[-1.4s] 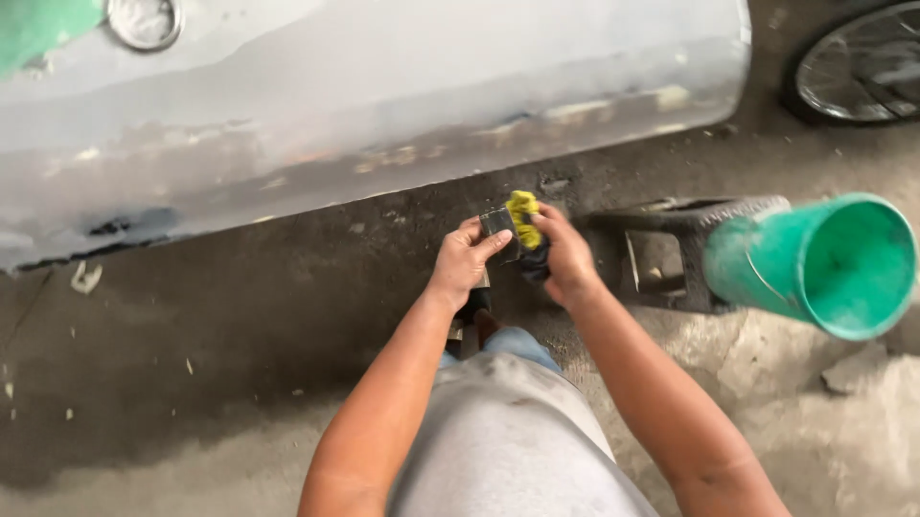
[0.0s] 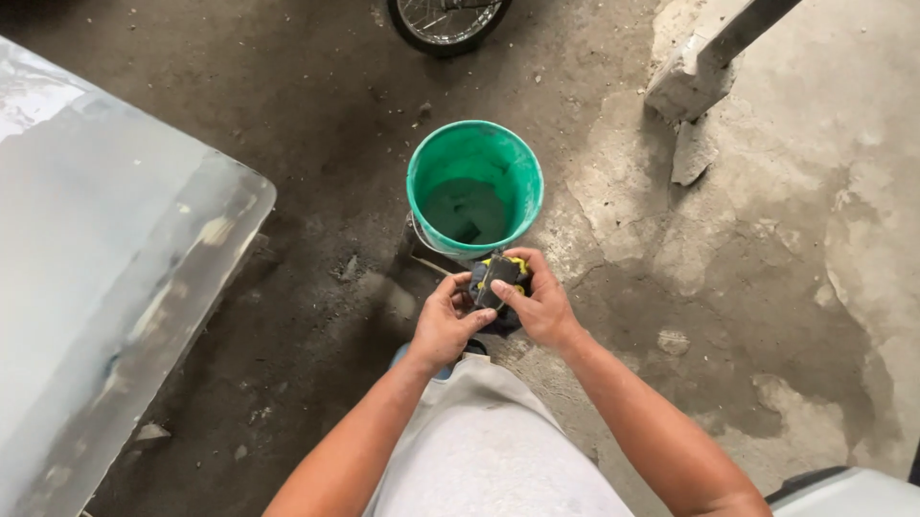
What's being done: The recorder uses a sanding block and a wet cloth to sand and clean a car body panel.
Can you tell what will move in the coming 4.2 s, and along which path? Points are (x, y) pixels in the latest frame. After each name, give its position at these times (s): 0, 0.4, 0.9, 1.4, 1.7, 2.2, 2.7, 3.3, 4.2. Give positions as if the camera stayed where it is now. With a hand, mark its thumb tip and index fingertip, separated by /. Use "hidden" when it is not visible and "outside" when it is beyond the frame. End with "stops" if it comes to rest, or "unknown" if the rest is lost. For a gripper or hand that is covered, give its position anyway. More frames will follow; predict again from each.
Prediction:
dark sanding block with sandpaper: (496, 281) (508, 240) (542, 162) (539, 147) (544, 144) (560, 125) (555, 120) (546, 149) (524, 152)
yellow and gray cloth: (503, 276) (509, 269) (477, 192) stops
left hand: (493, 316)/(480, 277) (490, 260)/(487, 235) (479, 215)/(461, 185) (542, 151)/(530, 142) (542, 145)/(536, 149) (579, 135)/(560, 107) (576, 129)/(553, 105) (563, 150)/(542, 141) (519, 155)/(510, 149)
right hand: (495, 287)/(503, 256) (506, 244)/(512, 216) (549, 164)/(553, 154) (548, 150)/(540, 145) (550, 142)/(538, 137) (558, 130)/(541, 128) (568, 126)/(549, 125) (554, 148)/(544, 147) (533, 150)/(519, 143)

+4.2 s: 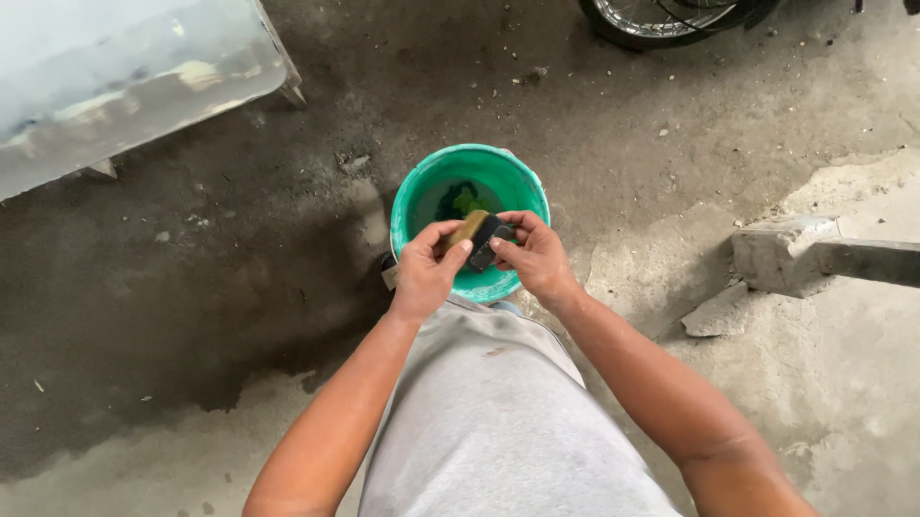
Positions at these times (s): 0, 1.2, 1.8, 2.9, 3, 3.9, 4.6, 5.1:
dark sanding block with sandpaper: (482, 238) (477, 238) (456, 211) (438, 202) (387, 197) outside (22, 50) (19, 57)
yellow and gray cloth: (464, 201) (509, 234) (490, 216) (464, 215) (411, 205) (33, 2) outside (87, 37)
left hand: (466, 242)/(467, 228) (474, 250)/(470, 238) (451, 222)/(449, 216) (437, 212)/(436, 214) (392, 207)/(394, 210) outside (27, 72)/(19, 51) (54, 102)/(23, 62)
right hand: (495, 242)/(495, 221) (493, 253)/(495, 235) (500, 233)/(504, 225) (465, 193)/(478, 189) (411, 201)/(425, 179) (73, 28)/outside (162, 37)/(152, 8) (116, 83)/(106, 40)

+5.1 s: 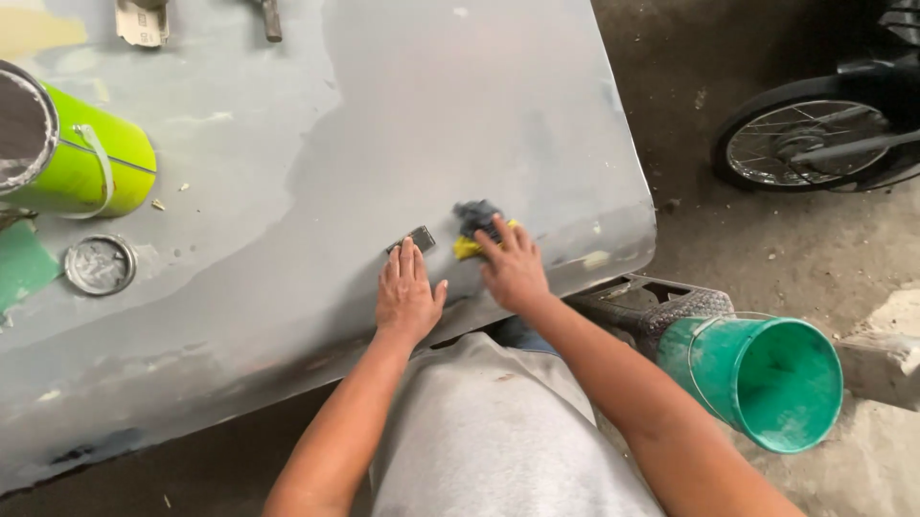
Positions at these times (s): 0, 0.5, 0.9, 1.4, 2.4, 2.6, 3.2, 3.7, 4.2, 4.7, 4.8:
dark sanding block with sandpaper: (413, 243) (403, 252) (502, 237) (477, 230) (419, 258) (341, 289) (247, 298) (208, 311) (220, 310) (208, 313) (221, 276)
yellow and gray cloth: (482, 230) (490, 246) (547, 205) (536, 214) (509, 215) (468, 223) (405, 244) (381, 257) (389, 258) (369, 261) (370, 267)
left hand: (443, 285)/(412, 246) (440, 294)/(413, 252) (527, 279)/(506, 235) (512, 275)/(485, 232) (459, 294)/(426, 257) (395, 316)/(360, 282) (308, 323)/(268, 290) (275, 325)/(226, 301) (282, 338)/(247, 302) (263, 338)/(224, 305) (288, 306)/(247, 273)
right hand: (489, 264)/(485, 228) (506, 274)/(499, 247) (569, 222)/(565, 199) (532, 245)/(525, 214) (498, 240)/(498, 210) (459, 254)/(454, 224) (395, 277)/(392, 242) (383, 298)/(370, 261) (382, 293)/(376, 262) (370, 295)/(366, 260) (370, 302)/(361, 268)

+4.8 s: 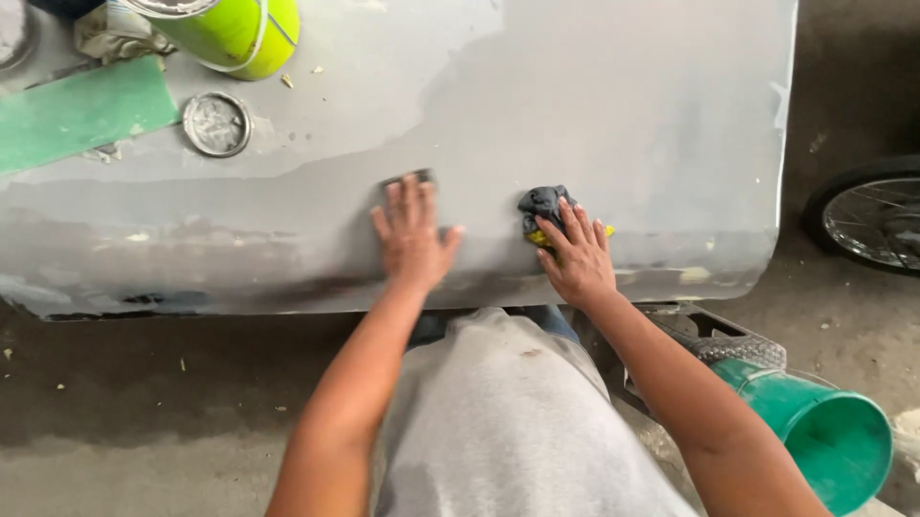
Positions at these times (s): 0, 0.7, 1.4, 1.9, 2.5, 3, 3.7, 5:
dark sanding block with sandpaper: (407, 184) (480, 236) (421, 199) (402, 192) (489, 233) (478, 228) (447, 233) (490, 224)
yellow and gray cloth: (551, 217) (560, 217) (633, 213) (637, 215) (584, 229) (354, 190) (396, 195) (410, 197)
left hand: (462, 233)/(430, 189) (495, 283)/(489, 231) (458, 245)/(437, 199) (451, 237)/(422, 194) (486, 267)/(468, 213) (388, 227)/(374, 193) (406, 244)/(404, 199) (415, 237)/(419, 204)
right hand: (539, 252)/(539, 215) (550, 248)/(553, 214) (601, 226)/(634, 197) (608, 226)/(639, 200) (587, 235)/(587, 210) (469, 260)/(477, 211) (442, 275)/(441, 224) (478, 266)/(483, 216)

